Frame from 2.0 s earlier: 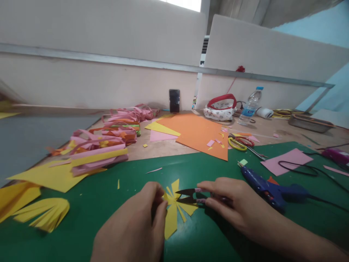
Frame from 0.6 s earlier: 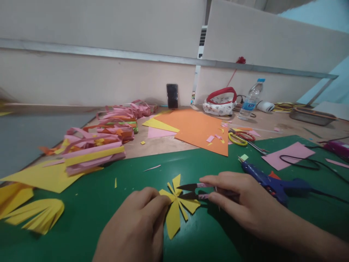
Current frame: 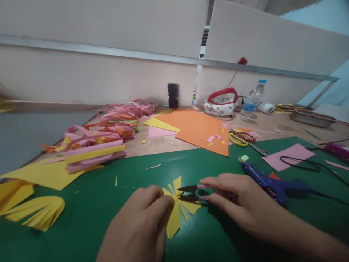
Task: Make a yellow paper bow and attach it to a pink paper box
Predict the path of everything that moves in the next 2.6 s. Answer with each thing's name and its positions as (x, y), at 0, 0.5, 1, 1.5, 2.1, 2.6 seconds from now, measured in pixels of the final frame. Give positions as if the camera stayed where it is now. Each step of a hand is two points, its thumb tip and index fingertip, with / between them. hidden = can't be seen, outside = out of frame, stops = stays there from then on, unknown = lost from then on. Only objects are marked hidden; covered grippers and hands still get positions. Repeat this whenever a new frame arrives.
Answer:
right hand: (208, 196)/(194, 187) (210, 193)/(198, 185) (207, 197)/(193, 192) (208, 197)/(202, 203) (206, 196)/(192, 188) (206, 197)/(193, 191)

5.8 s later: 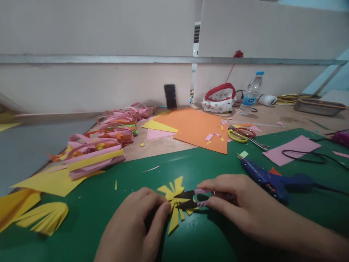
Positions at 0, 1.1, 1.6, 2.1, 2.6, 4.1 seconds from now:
yellow paper bow: (174, 199) (162, 205) (160, 205) (162, 204) (162, 199) (160, 200)
pink-handled thread snips: (198, 199) (164, 182) (168, 188) (167, 192) (189, 189) (184, 192)
left hand: (171, 205)/(167, 216) (159, 212)/(156, 220) (156, 208)/(150, 218) (156, 205)/(153, 213) (158, 200)/(151, 215) (161, 216)/(163, 209)
right hand: (207, 197)/(202, 207) (171, 200)/(182, 207) (176, 201)/(186, 213) (178, 203)/(188, 214) (196, 193)/(209, 201) (192, 193)/(202, 205)

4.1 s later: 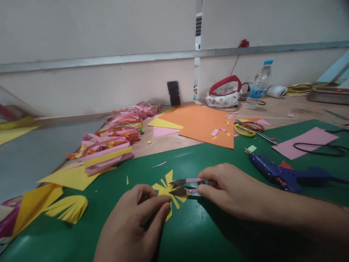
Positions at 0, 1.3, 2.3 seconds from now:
yellow paper bow: (169, 193) (173, 194) (207, 151)
pink-handled thread snips: (192, 186) (196, 184) (242, 153)
left hand: (171, 208)/(172, 202) (167, 206)/(176, 208) (204, 208)/(207, 182)
right hand: (199, 187)/(209, 198) (204, 185)/(207, 191) (252, 162)/(258, 173)

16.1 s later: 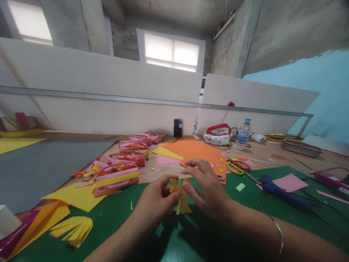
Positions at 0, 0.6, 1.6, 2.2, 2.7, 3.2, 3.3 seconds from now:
yellow paper bow: (180, 194) (182, 204) (178, 200) (181, 207) (180, 199) stops
left hand: (182, 193)/(181, 181) (179, 204)/(183, 184) (182, 197)/(179, 186) (183, 203)/(178, 182) (184, 192)/(181, 191) (185, 192)/(183, 193) (184, 186)/(183, 191)
right hand: (185, 185)/(182, 175) (185, 192)/(184, 196) (197, 165)/(194, 171) (181, 192)/(184, 198) (203, 172)/(193, 171) (184, 200)/(188, 204) (186, 200)/(189, 203)

